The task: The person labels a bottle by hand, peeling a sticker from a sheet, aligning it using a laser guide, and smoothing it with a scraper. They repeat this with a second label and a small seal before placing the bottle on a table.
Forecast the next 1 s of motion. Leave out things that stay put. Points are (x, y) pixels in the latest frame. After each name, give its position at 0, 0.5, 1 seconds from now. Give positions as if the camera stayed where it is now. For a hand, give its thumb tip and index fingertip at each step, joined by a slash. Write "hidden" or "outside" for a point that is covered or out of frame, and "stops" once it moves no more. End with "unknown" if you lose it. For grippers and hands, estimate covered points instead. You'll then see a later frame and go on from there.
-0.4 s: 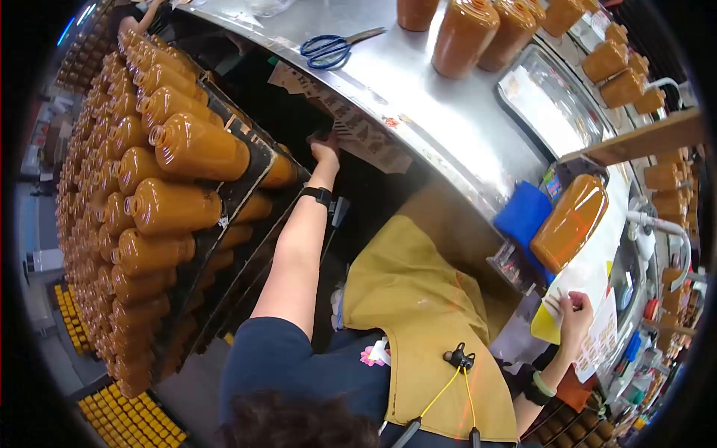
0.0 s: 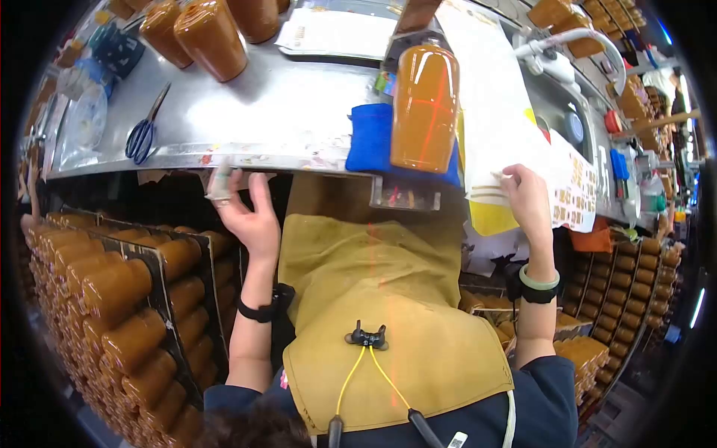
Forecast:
thin gold strip sticker: (500, 175) (489, 158) (430, 167)
left hand: (261, 176)/(233, 162) (417, 168)/(401, 106) (416, 169)/(398, 112)
right hand: (505, 180)/(509, 176) (499, 168)/(502, 168) (444, 169)/(448, 171)

